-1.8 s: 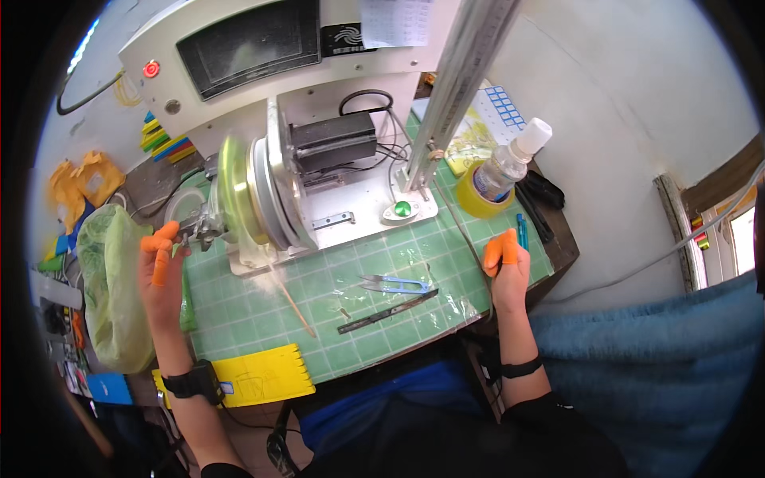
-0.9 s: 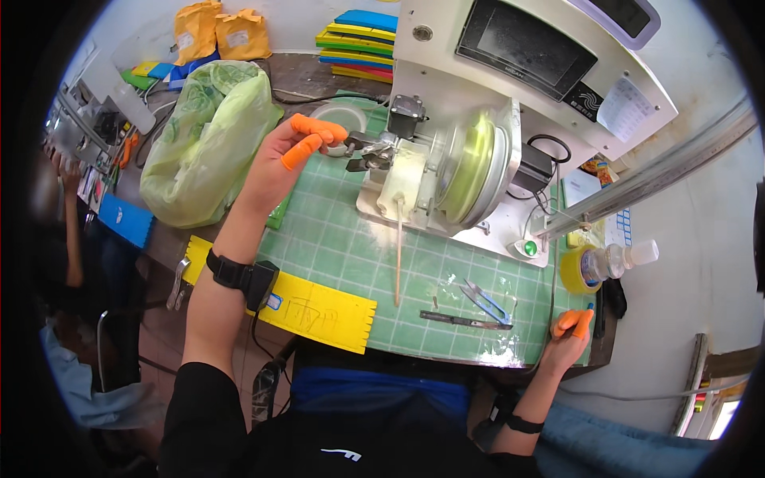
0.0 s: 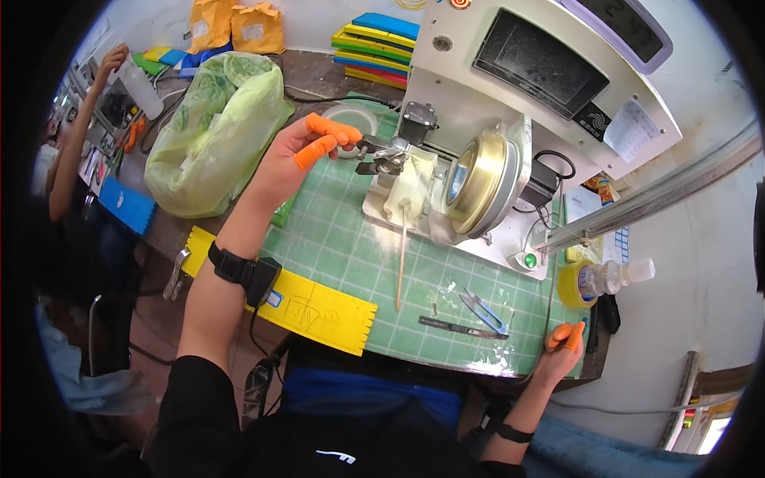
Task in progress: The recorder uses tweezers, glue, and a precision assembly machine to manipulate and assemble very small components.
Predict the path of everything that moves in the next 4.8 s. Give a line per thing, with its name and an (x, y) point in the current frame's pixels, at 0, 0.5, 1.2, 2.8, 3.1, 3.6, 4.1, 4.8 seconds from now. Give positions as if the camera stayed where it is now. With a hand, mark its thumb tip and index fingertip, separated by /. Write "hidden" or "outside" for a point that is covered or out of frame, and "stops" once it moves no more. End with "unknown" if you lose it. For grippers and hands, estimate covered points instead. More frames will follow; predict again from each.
blue thread snips: (484, 312) (484, 312) (484, 312) (490, 313) (496, 315) (409, 289) (408, 216) (418, 196)
left hand: (332, 141)/(342, 140) (336, 143)/(344, 143) (333, 142)/(344, 140) (374, 157)/(385, 146) (406, 167)/(409, 158) (404, 155)/(403, 156) stops
right hand: (582, 327)/(562, 337) (583, 328)/(563, 337) (582, 327)/(562, 336) (486, 322)/(493, 302) (491, 322)/(496, 303) (417, 285)/(401, 291) (444, 199)/(405, 208) (446, 196)/(404, 204)

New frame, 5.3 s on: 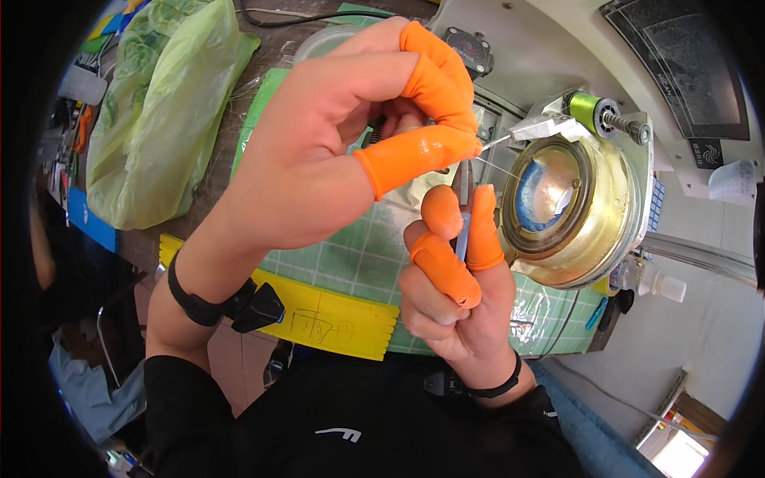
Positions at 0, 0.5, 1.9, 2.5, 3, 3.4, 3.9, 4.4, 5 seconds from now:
blue thread snips: (464, 221) (470, 340) (510, 302) stops
left hand: (447, 153)/(450, 144) (230, 72)/(237, 44) (369, 152)/(426, 83) (382, 141)/(438, 90) (414, 170)/(399, 163) (395, 180)/(394, 165) (448, 165)/(455, 138) (440, 211)/(446, 200) (449, 209)/(442, 192)
right hand: (492, 190)/(445, 214) (499, 323)/(450, 353) (431, 222)/(424, 167) (459, 156)/(460, 143) (460, 159)/(455, 145) (462, 158)/(458, 141) (468, 166)/(466, 147) (473, 232)/(453, 209) (690, 312)/(699, 309)

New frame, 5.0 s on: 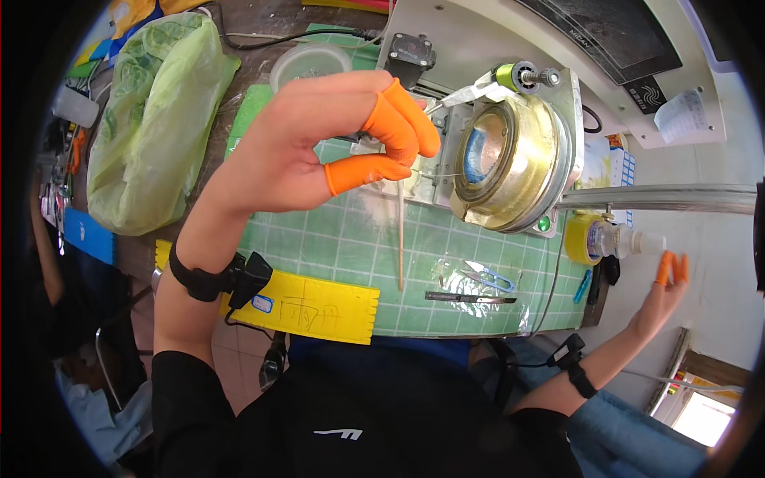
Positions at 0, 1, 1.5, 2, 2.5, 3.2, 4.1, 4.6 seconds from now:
black tweezers: (470, 298) (470, 298) (470, 298) (470, 298) (470, 298) (470, 298) (456, 295) (485, 325)
white glue bottle with needle tip: hidden (622, 164) (588, 155) (591, 161) (585, 169) (691, 303) hidden hidden
right hand: (677, 266)/(687, 263) (667, 172)/(636, 117) (603, 148)/(596, 109) (607, 158)/(602, 112) (584, 169)/(595, 116) (703, 318)/(705, 288) (469, 313)/(471, 295) (471, 333)/(471, 320)

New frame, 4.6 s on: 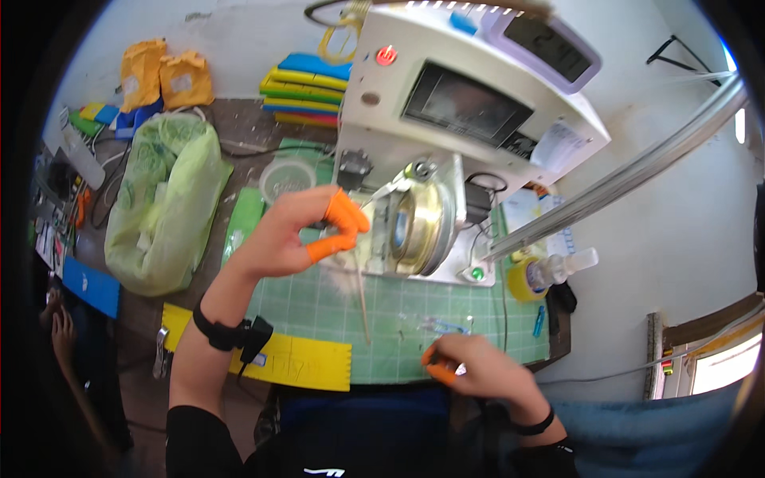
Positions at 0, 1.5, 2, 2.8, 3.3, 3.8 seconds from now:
black tweezers: (445, 362) (420, 243) (511, 275) (437, 340) stops
left hand: (351, 244)/(346, 232) (350, 251)/(346, 236) (352, 252)/(347, 241) (357, 226)/(368, 218) (87, 412)/(76, 391) unknown
right hand: (435, 371)/(432, 361) (382, 256)/(396, 230) (471, 308)/(488, 275) (539, 251)/(546, 240) (563, 291)/(568, 275) (474, 392)/(474, 347)

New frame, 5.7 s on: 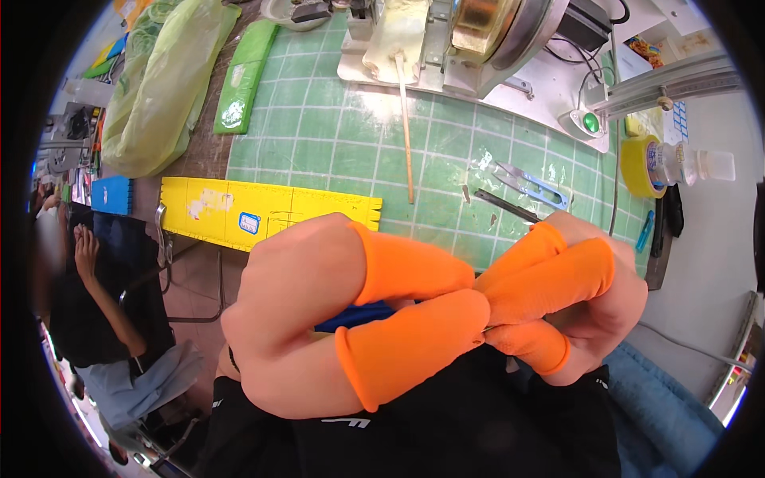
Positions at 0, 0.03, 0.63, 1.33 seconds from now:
small fishing hook on a thin line: (488, 329) (485, 331) (486, 326) (479, 316)
left hand: (452, 322)/(452, 307) (454, 323)/(452, 308) (463, 341)/(445, 289) (435, 346)/(425, 247)
right hand: (476, 334)/(502, 306) (477, 335)/(500, 305) (696, 298)/(605, 160) (478, 340)/(499, 309)

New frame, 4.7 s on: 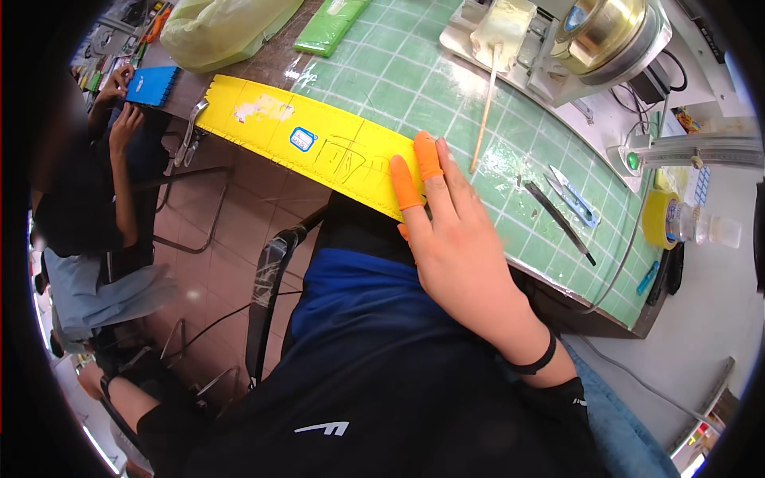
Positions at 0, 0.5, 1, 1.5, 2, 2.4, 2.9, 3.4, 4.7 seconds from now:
small fishing hook on a thin line: hidden hidden (353, 199) (339, 186) (344, 187) hidden hidden hidden hidden
right hand: (415, 224)/(404, 162) (410, 232)/(389, 163) (409, 233)/(390, 161) (414, 226)/(391, 162) (412, 222)/(391, 161) (408, 235)/(417, 148) (475, 193)/(481, 148) (482, 182)/(479, 140) (497, 156)/(497, 126)

